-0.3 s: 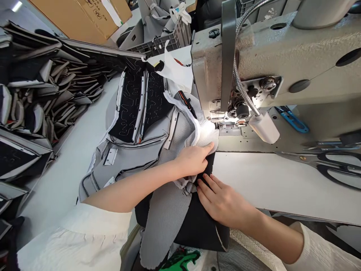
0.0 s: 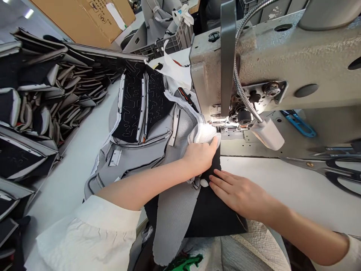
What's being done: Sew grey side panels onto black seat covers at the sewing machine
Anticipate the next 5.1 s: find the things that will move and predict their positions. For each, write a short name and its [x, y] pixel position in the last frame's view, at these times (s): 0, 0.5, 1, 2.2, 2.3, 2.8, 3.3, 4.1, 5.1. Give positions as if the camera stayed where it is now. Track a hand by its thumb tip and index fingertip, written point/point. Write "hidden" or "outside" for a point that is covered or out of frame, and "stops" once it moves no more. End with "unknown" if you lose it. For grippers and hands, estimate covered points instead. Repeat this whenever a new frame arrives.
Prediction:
grey and black seat cover: [151, 143] [152, 139] [154, 135] [154, 130] [155, 130] [153, 127] [154, 128] [152, 131] [150, 131]
black fabric panel with grey backing: [206, 207] [213, 193] [215, 190] [209, 191] [210, 191] [192, 207] [191, 189] [193, 191] [195, 187]
left hand: [206, 156]/[215, 138] [204, 152]/[214, 140] [207, 155]/[216, 142] [212, 142]/[218, 142] [214, 139]/[220, 139] [200, 166]/[205, 139] [202, 149]/[212, 140] [214, 148]/[217, 134] [213, 148]/[215, 134]
right hand: [221, 194]/[210, 186] [228, 175]/[215, 170] [234, 179]/[215, 172] [211, 167]/[206, 167] [211, 168]/[204, 165] [209, 189]/[192, 185] [209, 197]/[192, 193] [218, 172]/[206, 173] [227, 148]/[219, 142]

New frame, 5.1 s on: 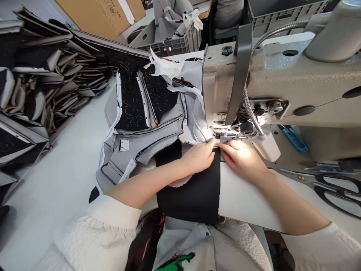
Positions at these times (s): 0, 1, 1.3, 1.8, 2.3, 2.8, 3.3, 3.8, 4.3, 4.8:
grey and black seat cover: [151, 129] [157, 129] [155, 128] [159, 127] [155, 127] [153, 127] [153, 127] [152, 127] [154, 126] [156, 123]
left hand: [212, 153]/[215, 140] [214, 145]/[219, 140] [214, 146]/[218, 138] [214, 152]/[217, 140] [213, 152]/[218, 141] [214, 151]/[217, 142] [214, 152]/[216, 148] [211, 152]/[214, 139] [213, 161]/[217, 143] [210, 157]/[218, 139]
right hand: [225, 154]/[219, 147] [209, 171]/[206, 163] [210, 169]/[207, 163] [224, 156]/[220, 156] [227, 149]/[224, 149] [227, 149]/[222, 146] [226, 147]/[219, 141] [225, 147]/[218, 139] [222, 179]/[217, 169] [212, 195]/[199, 184]

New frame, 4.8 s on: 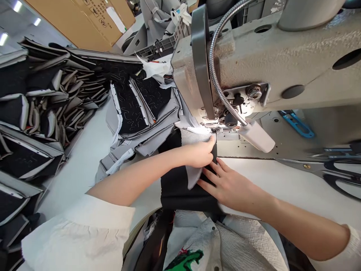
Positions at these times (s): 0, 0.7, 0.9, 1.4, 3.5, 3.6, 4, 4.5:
grey and black seat cover: [148, 126] [147, 119] [145, 117] [146, 111] hidden [128, 109] [127, 116] [143, 112]
black fabric panel with grey backing: [187, 188] [189, 188] [190, 188] [194, 186] [154, 160] [147, 165] [162, 187] [198, 202]
left hand: [206, 154]/[213, 135] [203, 157]/[212, 140] [203, 151]/[212, 143] [207, 142]/[211, 140] unknown
right hand: [211, 193]/[196, 182] [210, 203]/[194, 192] [211, 182]/[201, 175] [218, 167]/[205, 156] [216, 138]/[211, 137] [217, 137]/[212, 136] [214, 139]/[214, 141] [223, 153]/[213, 148]

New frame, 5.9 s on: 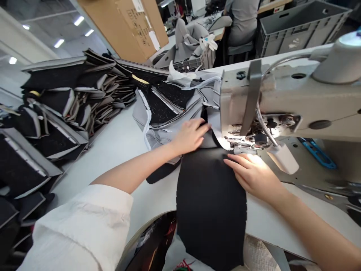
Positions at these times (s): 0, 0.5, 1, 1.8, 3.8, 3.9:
grey and black seat cover: [175, 113] [159, 108] [122, 187] [146, 165] hidden [150, 165]
black fabric panel with grey backing: [212, 199] [203, 197] [206, 206] [206, 176] [202, 178] [203, 181]
left hand: [204, 141]/[206, 130] [161, 125]/[158, 123] [128, 240]/[139, 231] [206, 135]/[213, 128] unknown
right hand: [233, 169]/[221, 160] [194, 151]/[197, 135] [192, 163]/[191, 155] [220, 180]/[208, 171] [209, 180]/[199, 167] [212, 189]/[201, 172]

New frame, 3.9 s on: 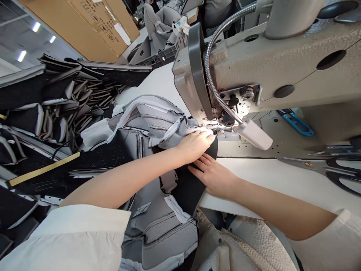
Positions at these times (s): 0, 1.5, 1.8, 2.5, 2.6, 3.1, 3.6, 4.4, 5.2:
grey and black seat cover: [130, 169] [123, 181] [126, 183] [124, 185] [124, 184] [133, 185] [136, 181] [137, 180] [141, 171]
black fabric panel with grey backing: [191, 175] [190, 170] [192, 162] [199, 192] [197, 192] [202, 196] [192, 195] [203, 189] [207, 171]
left hand: [204, 141]/[212, 139] [167, 151]/[169, 130] [164, 140]/[178, 130] [190, 177]/[192, 176] [190, 177]/[193, 176] [199, 187]/[208, 181] [196, 180]/[206, 151] [195, 180]/[209, 153] [201, 160]/[212, 143]
right hand: [200, 181]/[187, 166] [208, 172]/[187, 165] [205, 175]/[187, 171] [194, 200]/[190, 193] [205, 188]/[201, 181] [164, 147]/[162, 146] [198, 178]/[194, 178] [214, 189]/[212, 184] [204, 192]/[200, 185]

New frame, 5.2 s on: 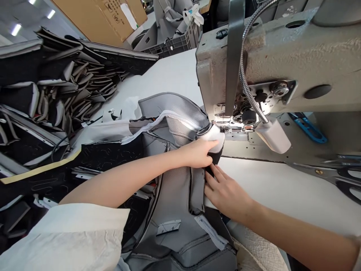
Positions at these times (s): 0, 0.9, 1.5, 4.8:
grey and black seat cover: [144, 164] [149, 166] [152, 160] [165, 159]
black fabric panel with grey backing: [212, 169] [216, 153] [208, 157] [215, 150]
left hand: [207, 158]/[219, 141] [218, 161]/[217, 141] [195, 154]/[211, 147] [212, 142]/[216, 139]

